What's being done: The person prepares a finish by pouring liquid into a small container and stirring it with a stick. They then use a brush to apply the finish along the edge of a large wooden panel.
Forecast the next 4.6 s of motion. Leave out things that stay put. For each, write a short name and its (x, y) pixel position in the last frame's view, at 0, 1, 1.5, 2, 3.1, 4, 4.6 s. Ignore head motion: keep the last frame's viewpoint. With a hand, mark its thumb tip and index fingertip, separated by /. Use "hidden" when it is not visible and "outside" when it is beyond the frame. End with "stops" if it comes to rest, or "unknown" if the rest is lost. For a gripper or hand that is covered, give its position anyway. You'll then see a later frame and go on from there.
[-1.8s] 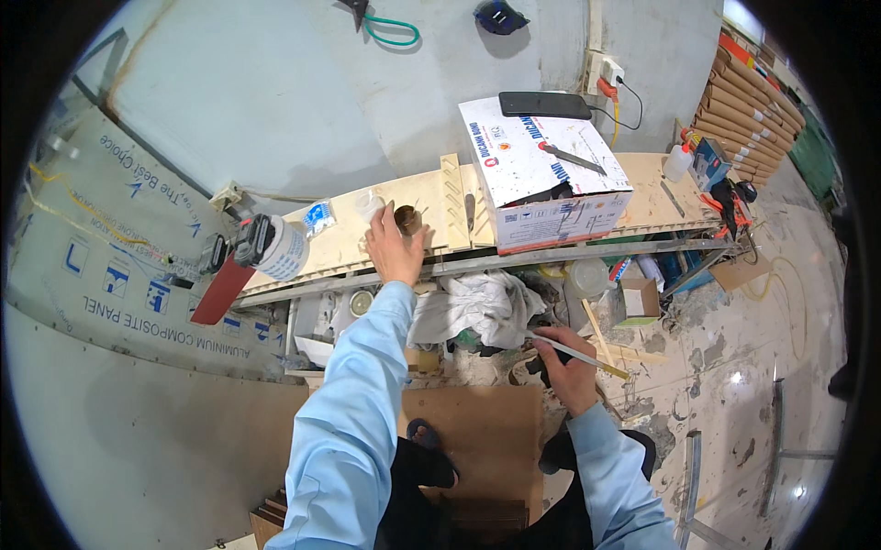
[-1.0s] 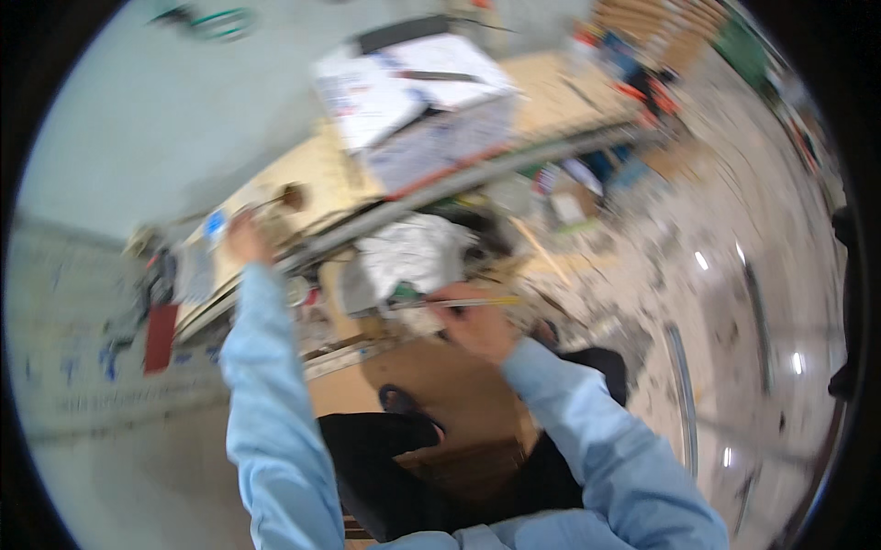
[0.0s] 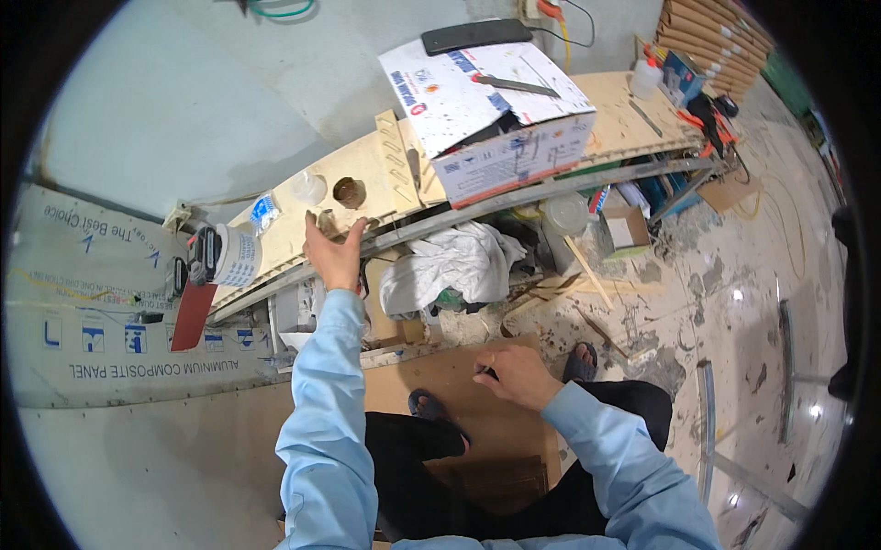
small cup of brown finish: (350, 192) (440, 412) (459, 410) (455, 408) (453, 403) stops
thin metal strip with yellow end: (470, 402) (569, 475) (528, 459) (524, 444) (530, 426) (515, 442) (517, 433)
small black cloth: (486, 371) (563, 487) (518, 468) (505, 458) (518, 443) (504, 457) (505, 452)
left hand: (360, 223)/(309, 215) (465, 411)/(437, 386) (480, 413)/(455, 387) (478, 411)/(452, 385) (475, 407)/(451, 381) (478, 402)/(448, 377) (478, 400)/(436, 364)
right hand: (474, 382)/(475, 367) (537, 469)/(531, 462) (493, 453)/(492, 442) (481, 448)/(481, 437) (493, 428)/(496, 418) (476, 443)/(478, 433) (481, 435)/(483, 425)

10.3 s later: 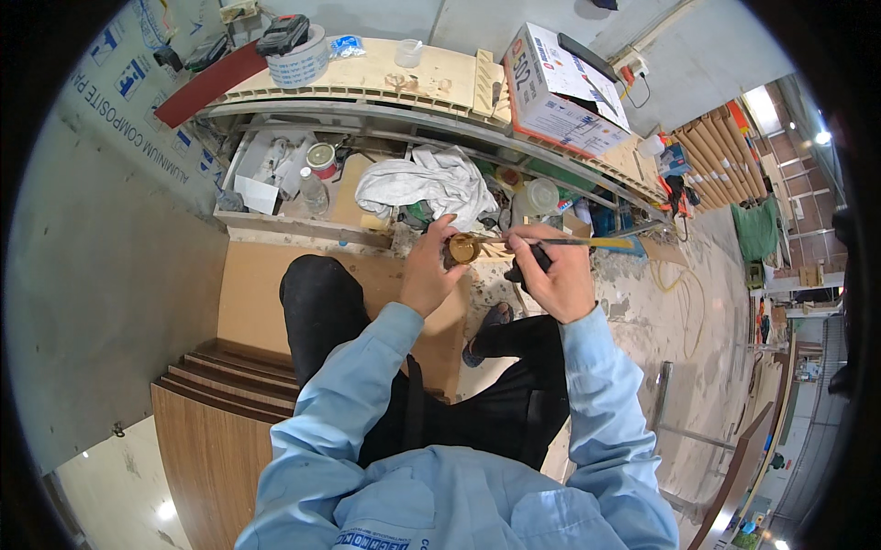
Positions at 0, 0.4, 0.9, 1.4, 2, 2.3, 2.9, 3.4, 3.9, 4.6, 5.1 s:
small black cloth: (531, 261) (524, 267) (507, 263) (509, 265) (503, 258) (501, 271) (504, 258) (506, 260) (501, 261) (514, 261) (513, 255)
right hand: (516, 241)/(515, 239) (506, 252)/(506, 249) (491, 247)/(491, 241) (497, 247)/(498, 250) (492, 240)/(493, 238) (487, 253)/(487, 253) (490, 241)/(491, 240) (493, 240)/(494, 239) (489, 241)/(489, 242) (499, 242)/(500, 241) (500, 236)/(502, 241)

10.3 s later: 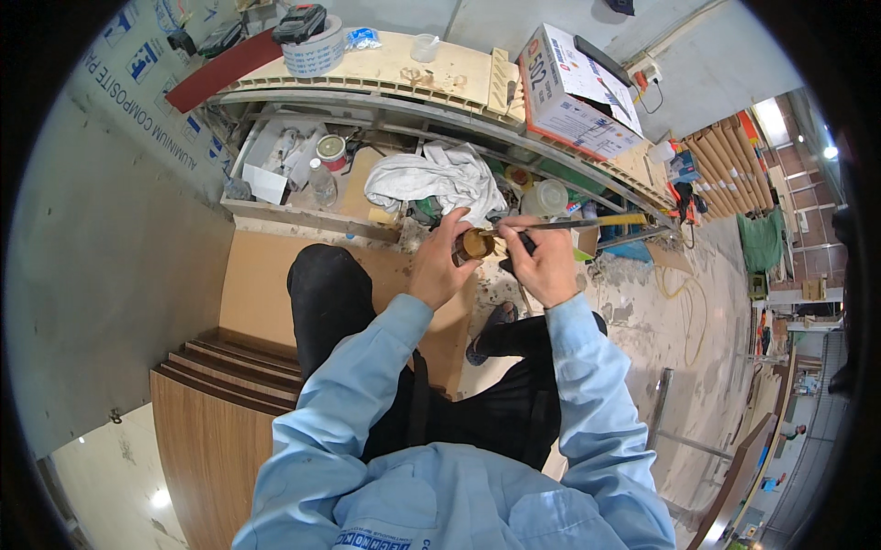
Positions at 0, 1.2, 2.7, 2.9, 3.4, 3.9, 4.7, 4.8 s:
thin metal strip with yellow end: (564, 225) (561, 226) (578, 232) (592, 237) (571, 235) (563, 234) (582, 274) (585, 270)
small black cloth: (520, 249) (517, 248) (531, 257) (540, 255) (528, 254) (519, 264) (539, 277) (541, 275)
left hand: (479, 264)/(464, 210) (477, 264)/(463, 211) (474, 261)/(458, 209) (476, 261)/(460, 209) (476, 263)/(461, 210) (476, 264)/(462, 209) (472, 259)/(449, 205) (470, 255)/(447, 202)
right hand: (506, 233)/(505, 232) (500, 231)/(501, 229) (514, 238)/(513, 235) (520, 234)/(520, 230) (513, 236)/(513, 234) (502, 250)/(503, 249) (520, 257)/(518, 251) (532, 249)/(529, 245)

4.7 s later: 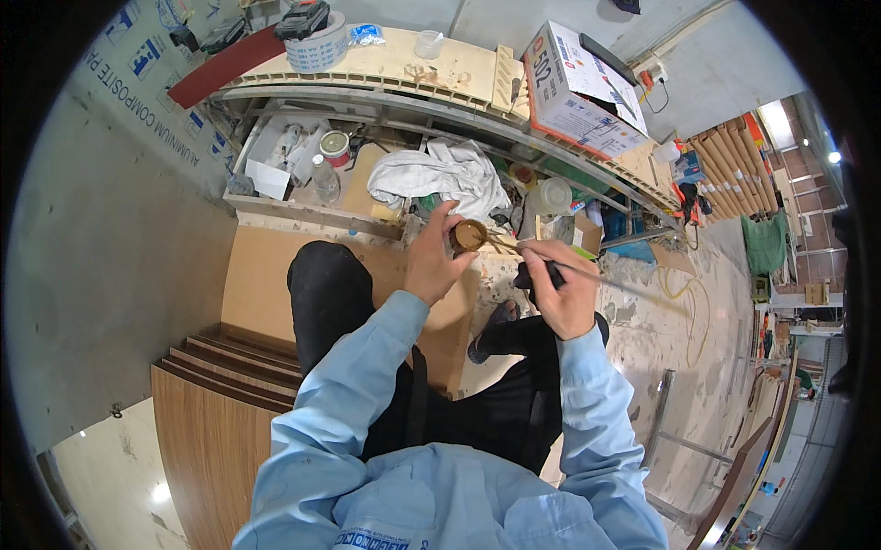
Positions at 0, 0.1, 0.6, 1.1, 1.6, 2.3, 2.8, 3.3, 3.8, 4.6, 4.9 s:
small cup of brown finish: (468, 235) (464, 236) (388, 170) (387, 182) (400, 186) (415, 175) (426, 174) (465, 191) stops
thin metal strip with yellow end: (585, 274) (587, 270) (476, 221) (417, 201) (430, 202) (430, 202) (430, 202) hidden hidden hidden hidden
small black cloth: (541, 276) (544, 275) (452, 261) (428, 218) (443, 202) (444, 191) (461, 180) (502, 207) (485, 201) stops
left hand: (475, 257)/(452, 202) (472, 253)/(449, 199) (401, 190)/(363, 143) (397, 199)/(362, 157) (409, 206)/(380, 158) (421, 187)/(401, 159) (431, 186)/(418, 158) (466, 203)/(457, 174) (465, 205)/(458, 177) (458, 206)/(459, 172) (456, 205)/(458, 171)
right hand: (522, 256)/(520, 250) (535, 248)/(531, 244) (463, 240)/(455, 246) (434, 207)/(428, 206) (439, 190)/(433, 192) (446, 196)/(446, 185) (461, 186)/(466, 183) (493, 208)/(492, 211) (472, 199)/(460, 199) (471, 189)/(460, 195) (481, 188)/(470, 198)

